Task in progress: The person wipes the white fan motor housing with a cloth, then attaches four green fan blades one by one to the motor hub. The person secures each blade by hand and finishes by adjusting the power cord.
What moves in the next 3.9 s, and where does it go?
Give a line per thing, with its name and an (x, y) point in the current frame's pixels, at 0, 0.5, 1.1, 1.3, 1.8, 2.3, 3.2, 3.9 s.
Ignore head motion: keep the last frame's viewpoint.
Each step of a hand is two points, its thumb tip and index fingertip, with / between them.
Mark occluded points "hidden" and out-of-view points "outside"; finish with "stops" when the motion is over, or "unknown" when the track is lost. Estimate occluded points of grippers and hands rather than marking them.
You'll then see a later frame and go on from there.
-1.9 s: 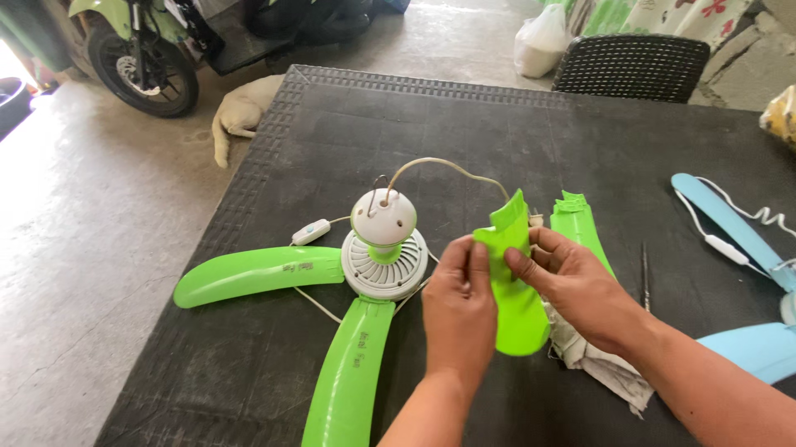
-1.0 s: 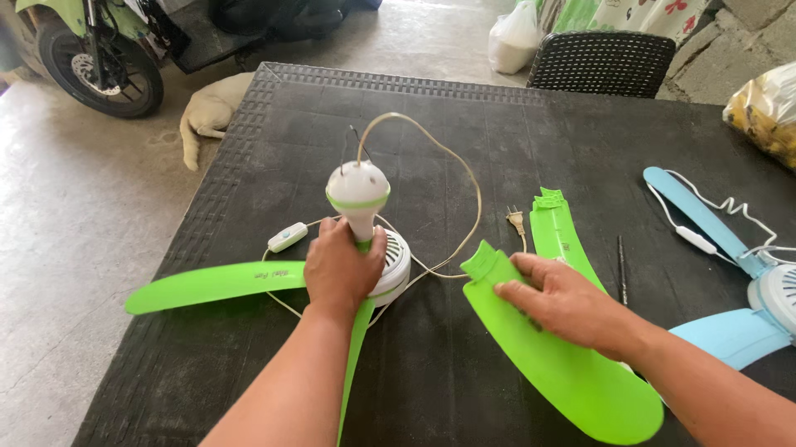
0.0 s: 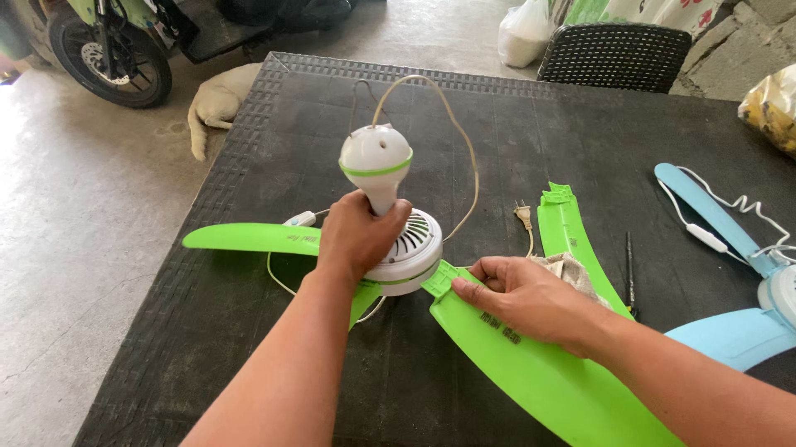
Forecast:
white and green fan motor housing: (393, 233) (400, 233) (419, 252) (418, 250) (411, 244) (402, 237) stops
green fan blade: (541, 366) (532, 368) (532, 396) (536, 395) (544, 391) (546, 382) (543, 375) (564, 373)
left hand: (403, 204)/(392, 211) (413, 202)/(399, 213) (433, 228)/(416, 232) (433, 223)/(419, 228) (422, 212)/(410, 219) (415, 200)/(407, 212) stops
right hand: (448, 281)/(455, 305) (451, 282)/(457, 304) (458, 305)/(458, 322) (453, 303)/(457, 324) (459, 299)/(467, 327) (463, 295)/(466, 322) (459, 289)/(465, 319) (456, 288)/(472, 318)

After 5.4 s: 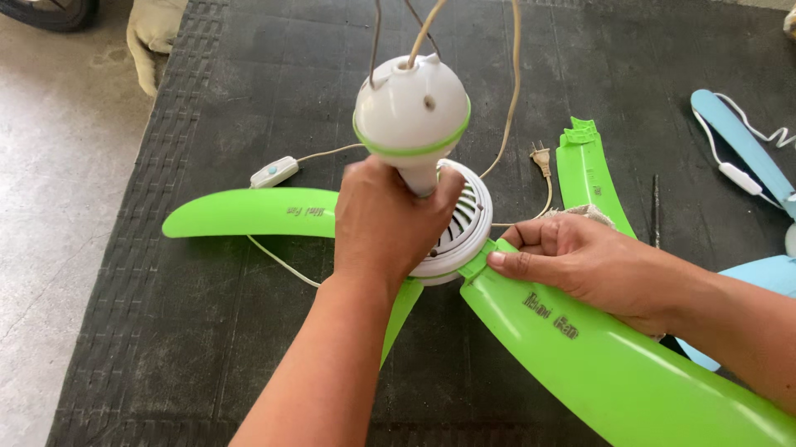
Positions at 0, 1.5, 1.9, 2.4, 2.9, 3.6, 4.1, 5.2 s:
white and green fan motor housing: (433, 201) (432, 208) (432, 206) (436, 200) (434, 188) (417, 213) (413, 227) (417, 222)
green fan blade: (603, 360) (592, 368) (587, 366) (564, 363) (536, 350) (395, 358) (371, 364) (319, 341)
left hand: (452, 165)/(431, 169) (458, 180)/(423, 188) (458, 180)/(425, 191) (454, 174)/(421, 172) (454, 165)/(430, 154) (446, 213)/(451, 176) (437, 229)/(445, 196) (457, 249)/(401, 175)
right hand: (494, 262)/(484, 270) (486, 270)/(475, 285) (482, 265)/(472, 280) (481, 271)/(473, 285) (467, 261)/(462, 280) (509, 257)/(504, 261) (491, 277)/(485, 281) (559, 271)/(573, 210)

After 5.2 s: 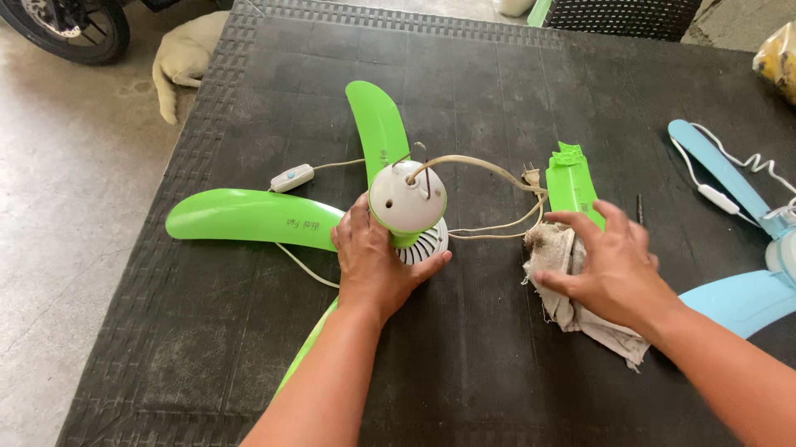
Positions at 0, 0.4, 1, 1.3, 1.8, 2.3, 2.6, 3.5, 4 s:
green fan blade: (311, 348) (312, 347) (329, 382) stops
green fan blade: (573, 196) (573, 196) (585, 233) (569, 273) (512, 343) (552, 400) (516, 413) (568, 346) (565, 395)
dirty striped cloth: (570, 286) (529, 324) (568, 364) (568, 364) (561, 364) (580, 279) (581, 291) (540, 258) (540, 258)
left hand: (444, 260)/(391, 190) (444, 257)/(390, 190) (454, 270)/(382, 233) (516, 272)/(486, 256) (491, 276)/(484, 266) (520, 306)/(517, 299) (493, 315)/(490, 299) (465, 290)/(441, 273) (440, 232)/(383, 195)
right hand: (541, 281)/(553, 224) (515, 314)/(516, 286) (569, 278)/(608, 213) (577, 280)/(583, 253) (530, 341)/(528, 299) (544, 248)/(549, 226) (561, 263)/(550, 236) (520, 268)/(524, 243) (490, 286)/(492, 281)

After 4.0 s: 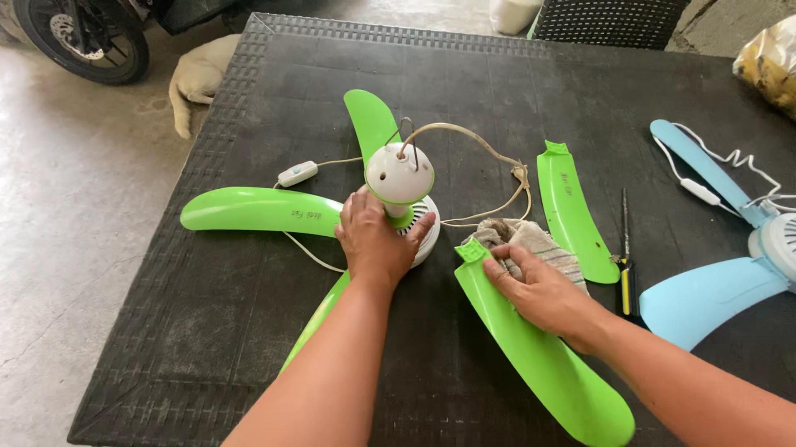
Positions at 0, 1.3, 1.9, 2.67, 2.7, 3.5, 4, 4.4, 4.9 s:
green fan blade: (318, 320) (365, 329) (365, 323) (364, 326) (364, 327) (366, 328) (365, 332) stops
green fan blade: (541, 348) (534, 317) (543, 300) (545, 303) (545, 303) (540, 312) (542, 318) (544, 323) (546, 328)
left hand: (434, 218)/(380, 185) (412, 186)/(387, 171) (413, 182)/(396, 194) (416, 188)/(399, 198) (417, 188)/(399, 198) (421, 190)/(401, 197) stops
right hand: (480, 265)/(484, 264) (457, 257)/(456, 267) (458, 250)/(454, 259) (460, 250)/(475, 263) (459, 250)/(475, 262) (455, 252)/(464, 273) (451, 253)/(471, 272) (455, 254)/(463, 271) (456, 256)/(454, 271)

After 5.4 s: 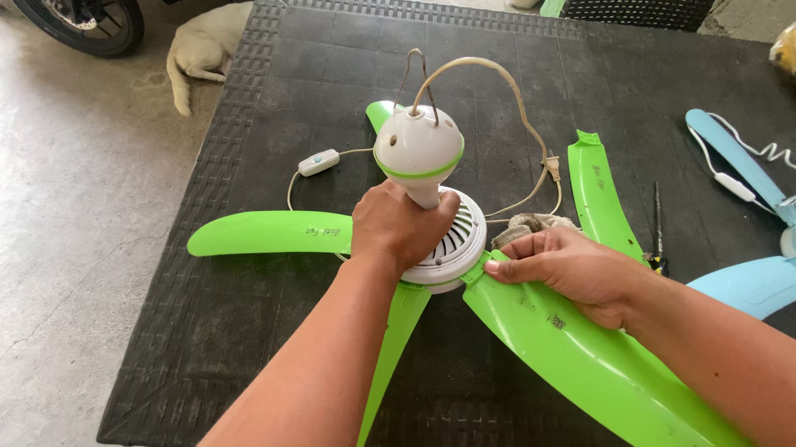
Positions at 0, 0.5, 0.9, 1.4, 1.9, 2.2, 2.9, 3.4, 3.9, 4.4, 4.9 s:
white and green fan motor housing: (430, 216) (427, 216) (430, 218) (416, 193) (414, 208) (417, 209) (428, 201) stops
green fan blade: (391, 355) (392, 356) (392, 354) (376, 281) (237, 287) (241, 284) (301, 272) stops
green fan blade: (595, 356) (588, 354) (582, 356) (517, 327) (439, 332) (438, 332) (481, 362) stops
green fan blade: (601, 201) (601, 201) (601, 201) (601, 201) (601, 201) (601, 201) (599, 204) (646, 180) (608, 259) (489, 252) (548, 244)
dirty striped cloth: (532, 226) (532, 226) (532, 226) (532, 226) (568, 261) (569, 287) (569, 284) (569, 284) (569, 284) (569, 284) (610, 248)
left hand: (450, 194)/(429, 202) (449, 193)/(430, 202) (452, 197)/(433, 205) (436, 179)/(422, 175) (428, 206)/(427, 189) (436, 213)/(433, 177) (447, 219)/(388, 193) (546, 267)/(516, 252) (571, 250)/(548, 216) (440, 225)/(458, 222) (472, 234)/(488, 228)
right hand: (485, 266)/(481, 277) (484, 265)/(482, 272) (481, 268)/(478, 276) (534, 231)/(534, 226) (528, 259)/(530, 225) (531, 267)/(529, 248) (575, 262)/(624, 199) (648, 215)/(640, 210) (602, 274)/(587, 268) (528, 309)/(535, 249) (616, 226)/(607, 184)

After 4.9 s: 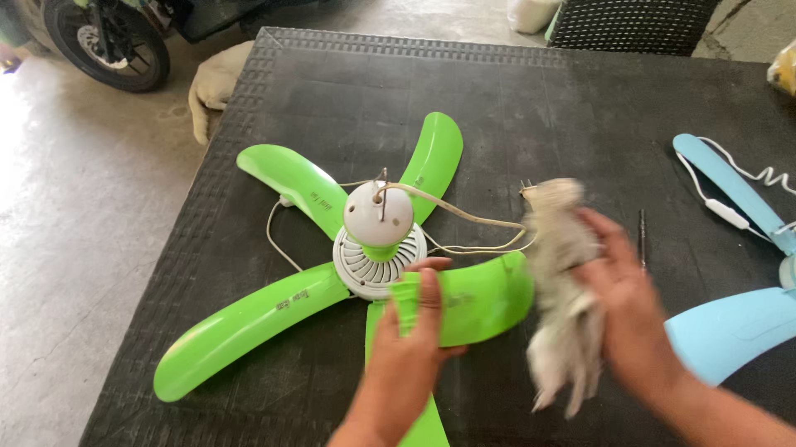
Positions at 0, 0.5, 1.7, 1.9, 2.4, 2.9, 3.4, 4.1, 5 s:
green fan blade: (466, 302) (501, 301) (491, 288) (473, 299) (474, 283) (489, 290) (492, 285) (492, 305) (537, 330)
dirty striped cloth: (562, 292) (593, 338) (541, 286) (549, 333) (547, 329) (567, 329) (564, 319) (596, 305) (597, 258)
left hand: (425, 278)/(449, 269) (422, 262)/(450, 254) (509, 273)/(457, 246) (459, 270)/(469, 259) (415, 248)/(444, 241) (430, 245)/(454, 260) (438, 241)/(459, 245) (430, 243)/(446, 252) (504, 297)/(494, 300)
right hand: (579, 265)/(570, 222) (605, 278)/(580, 239) (542, 323)/(526, 273) (520, 333)/(510, 286) (552, 298)/(538, 262) (565, 301)/(544, 264) (558, 304)/(534, 265) (584, 286)/(571, 261) (525, 286)/(510, 271)

